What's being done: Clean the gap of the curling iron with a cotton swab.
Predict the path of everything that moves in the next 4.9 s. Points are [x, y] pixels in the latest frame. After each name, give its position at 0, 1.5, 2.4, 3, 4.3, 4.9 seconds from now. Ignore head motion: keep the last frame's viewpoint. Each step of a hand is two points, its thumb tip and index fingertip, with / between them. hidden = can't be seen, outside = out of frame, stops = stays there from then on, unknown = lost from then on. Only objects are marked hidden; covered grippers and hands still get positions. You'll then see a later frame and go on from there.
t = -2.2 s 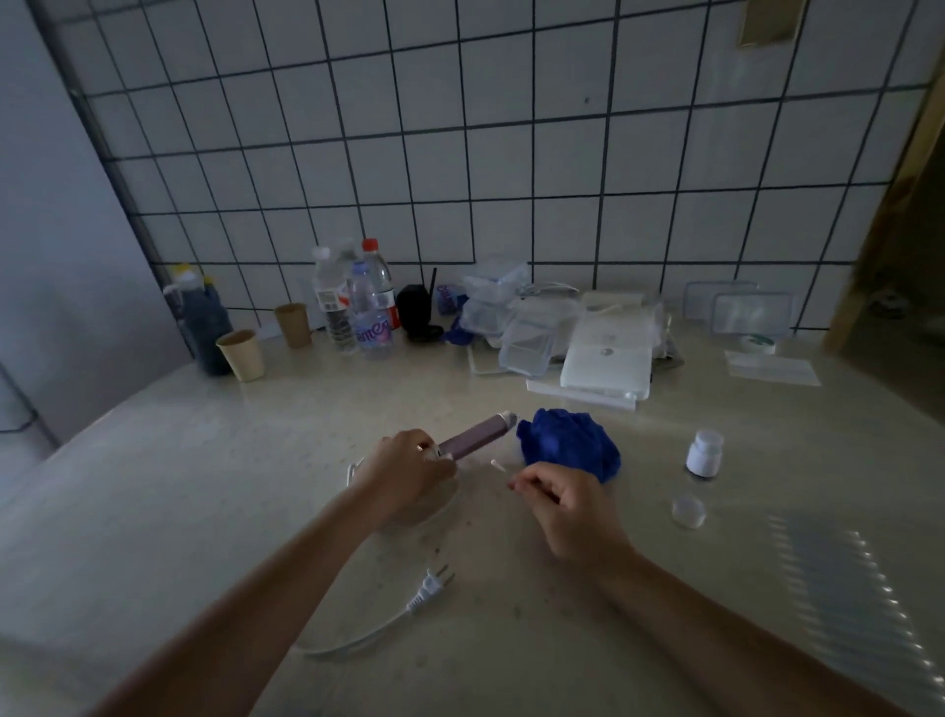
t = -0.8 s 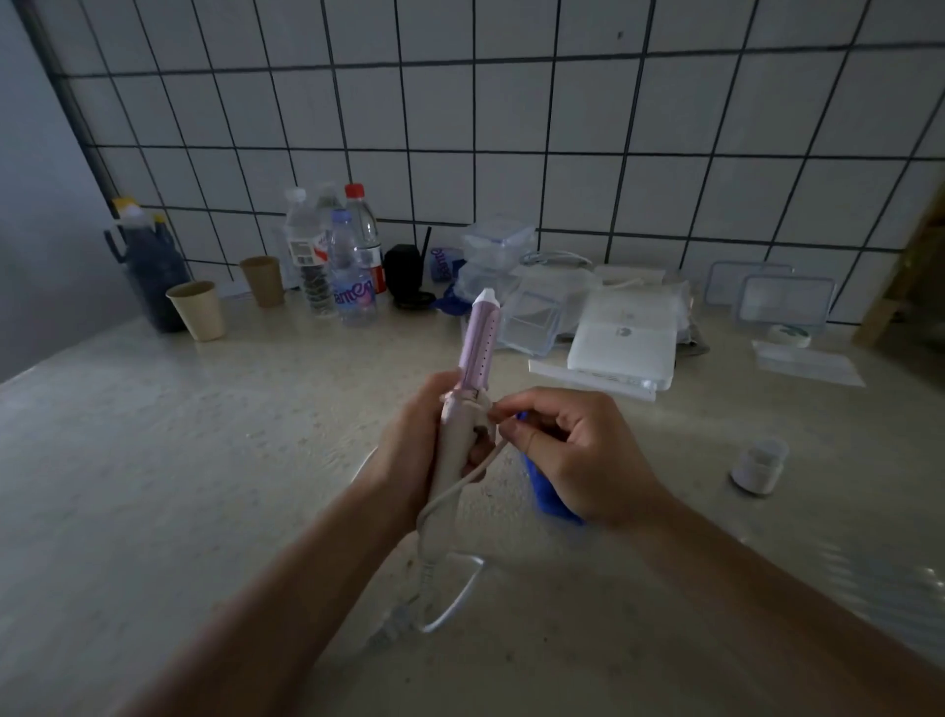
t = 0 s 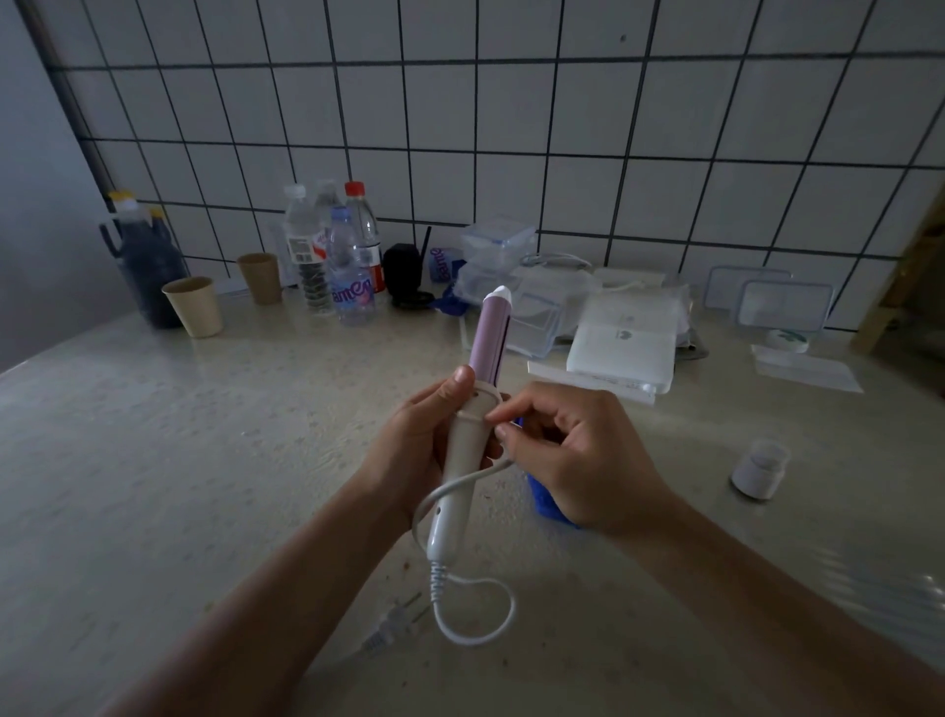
white and pink curling iron: [472, 420] [429, 416] [457, 426] [467, 435] [449, 411] [444, 407]
cotton swab: [480, 420] [431, 506] [467, 435] [482, 413] [451, 463] [433, 498]
left hand: [474, 370]/[505, 400] [428, 364]/[467, 389] [460, 391]/[504, 402] [469, 402]/[504, 440] [455, 358]/[493, 400] [448, 359]/[478, 388]
right hand: [504, 423]/[491, 426] [458, 500]/[448, 506] [487, 439]/[473, 443] [502, 418]/[490, 426] [472, 469]/[465, 473] [455, 496]/[452, 502]

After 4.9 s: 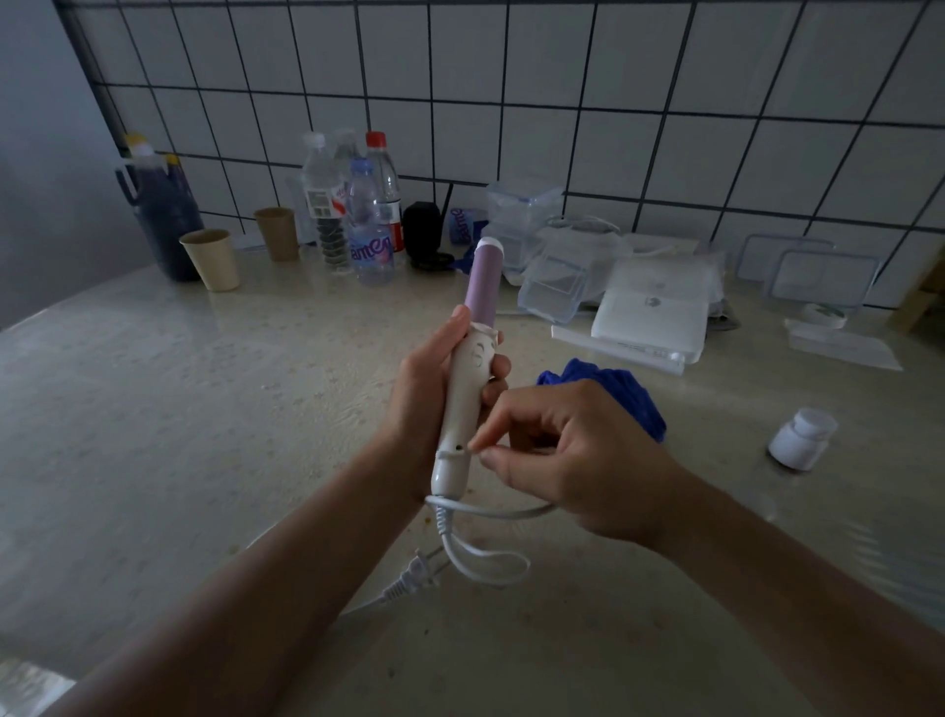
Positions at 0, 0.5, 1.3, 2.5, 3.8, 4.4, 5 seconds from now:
white and pink curling iron: [471, 364] [505, 373] [502, 372] [514, 378] [508, 383] stops
cotton swab: [461, 452] [526, 355] [511, 379] [534, 353] [524, 373] [538, 356] [528, 358]
left hand: [478, 313]/[507, 346] [502, 336]/[534, 357] [509, 335]/[542, 374] [486, 341]/[542, 372] [501, 327]/[546, 380] [505, 325]/[549, 355] [497, 330]/[544, 358]
right hand: [483, 452]/[480, 458] [546, 361]/[538, 372] [531, 384]/[523, 391] [553, 359]/[547, 371] [544, 377]/[533, 384] [551, 362]/[549, 370] [548, 365]/[546, 376]

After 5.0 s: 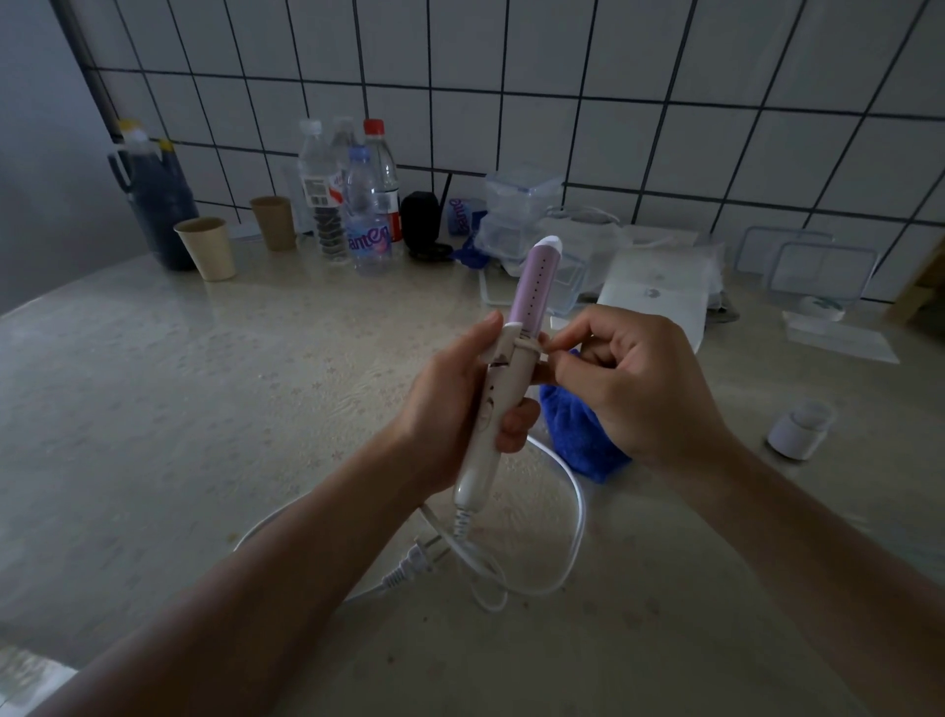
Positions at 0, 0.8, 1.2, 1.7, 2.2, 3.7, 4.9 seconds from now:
white and pink curling iron: [509, 373] [499, 368] [490, 365] [490, 366] [495, 355] [506, 363] [519, 367]
cotton swab: [534, 347] [511, 386] [492, 415] [477, 443] [503, 393] [532, 354] [561, 345]
left hand: [503, 319]/[550, 347] [496, 308]/[536, 356] [485, 301]/[532, 345] [476, 320]/[534, 344] [488, 304]/[531, 345] [504, 322]/[558, 355] [538, 372]/[551, 352]
right hand: [554, 354]/[552, 365] [527, 391]/[523, 399] [513, 422]/[508, 429] [503, 446]/[500, 453] [525, 396]/[520, 399] [553, 358]/[546, 365] [576, 349]/[572, 357]

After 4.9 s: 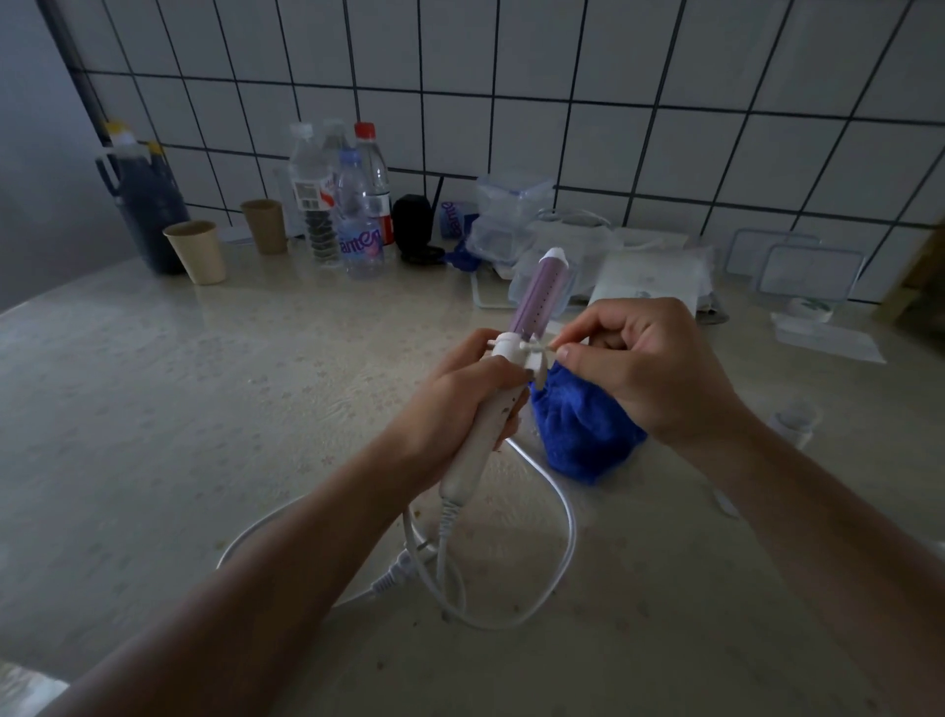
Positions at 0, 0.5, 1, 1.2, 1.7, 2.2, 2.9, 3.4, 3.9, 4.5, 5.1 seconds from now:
white and pink curling iron: [502, 370] [503, 364] [514, 365] [517, 366] [522, 373] [522, 374] [524, 381] [520, 377] [516, 370] [506, 373] [527, 383]
cotton swab: [543, 347] [546, 352] [563, 315] [566, 320] [577, 310] [592, 298] [612, 289] [597, 297] [572, 311] [577, 308] [620, 289]
left hand: [521, 375]/[534, 355] [528, 375]/[527, 337] [540, 369]/[550, 350] [541, 369]/[550, 348] [553, 382]/[555, 343] [549, 387]/[553, 341] [550, 398]/[559, 352] [549, 390]/[543, 338] [541, 372]/[529, 359] [574, 392]/[515, 371] [560, 375]/[543, 419]
right hand: [558, 352]/[554, 359] [567, 358]/[566, 365] [579, 323]/[575, 332] [580, 326]/[579, 333] [596, 320]/[595, 328] [612, 309]/[613, 321] [628, 302]/[627, 315] [615, 309]/[616, 321] [590, 321]/[590, 331] [594, 316]/[592, 326] [632, 296]/[632, 310]

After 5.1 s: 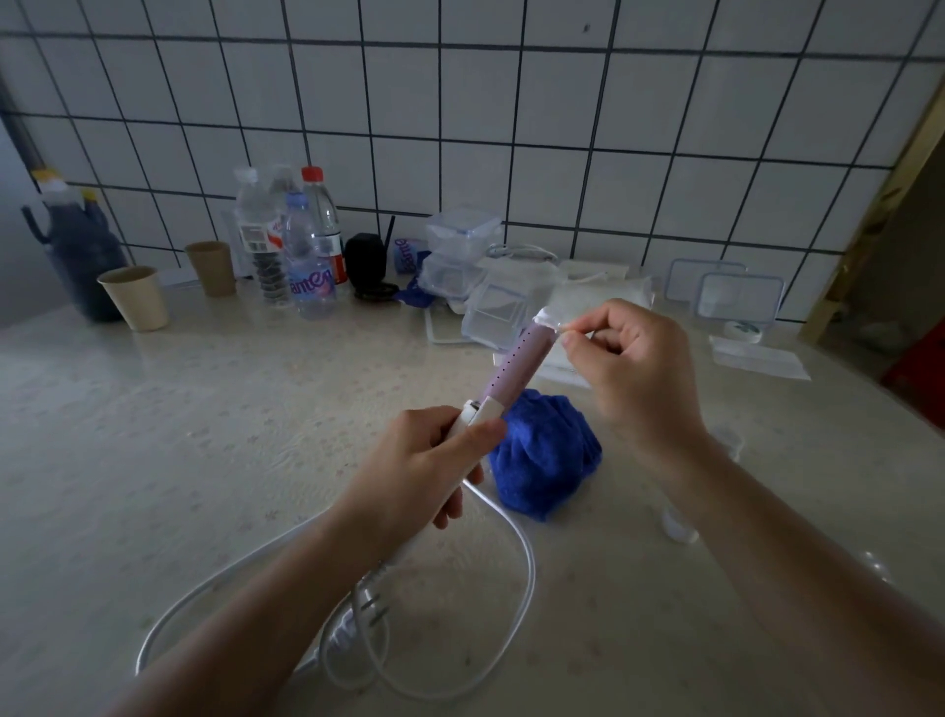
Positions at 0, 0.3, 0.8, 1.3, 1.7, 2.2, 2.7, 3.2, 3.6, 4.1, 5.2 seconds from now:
white and pink curling iron: [470, 426] [460, 418] [454, 408] [465, 414] [472, 421] [477, 423] [458, 412] stops
cotton swab: [555, 328] [496, 374] [482, 387] [494, 374] [549, 327] [549, 331] [539, 329] [513, 351] [501, 367] [503, 364] [539, 323]
left hand: [500, 417]/[488, 460] [489, 410]/[465, 457] [473, 394]/[454, 449] [483, 401]/[467, 457] [481, 412]/[471, 452] [464, 403]/[484, 431] [488, 423]/[470, 411] [494, 420]/[464, 404] [490, 432]/[464, 406] [489, 432]/[468, 409] [479, 435]/[477, 422]
right hand: [567, 334]/[568, 348] [514, 379]/[514, 394] [497, 393]/[499, 405] [512, 378]/[515, 394] [564, 334]/[567, 349] [567, 337]/[568, 354] [558, 337]/[559, 352] [530, 357]/[529, 373] [515, 374]/[513, 386] [516, 374]/[512, 383] [556, 329]/[549, 341]

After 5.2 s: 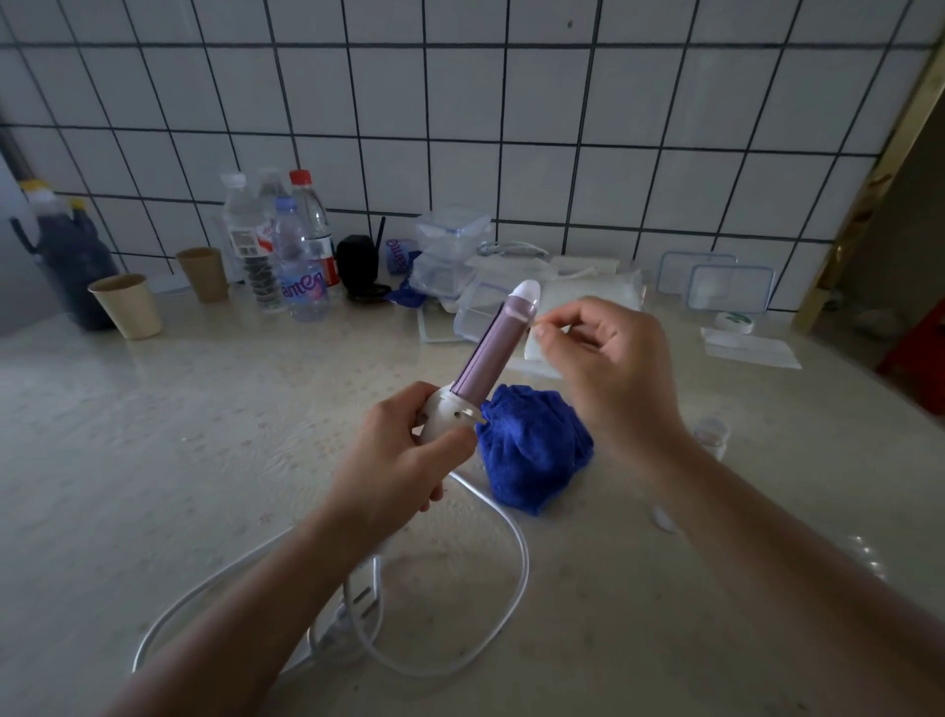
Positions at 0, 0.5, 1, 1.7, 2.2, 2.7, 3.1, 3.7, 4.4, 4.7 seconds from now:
cotton swab: [524, 319] [504, 341] [465, 392] [504, 354] [491, 362] [496, 359] [472, 382] [476, 376] [526, 325] [465, 388]
left hand: [469, 432]/[467, 419] [467, 431]/[466, 418] [472, 423]/[459, 412] [479, 423]/[470, 414] [477, 419]/[473, 410] [472, 420]/[474, 415] [469, 413]/[469, 405] [468, 414]/[464, 410] [478, 412]/[478, 424] [461, 401]/[466, 422]
right hand: [542, 325]/[535, 337] [520, 349]/[516, 360] [480, 394]/[477, 403] [520, 358]/[520, 374] [507, 368]/[513, 384] [510, 366]/[515, 382] [484, 389]/[487, 402] [493, 383]/[493, 397] [544, 333]/[544, 345] [480, 391]/[482, 404]

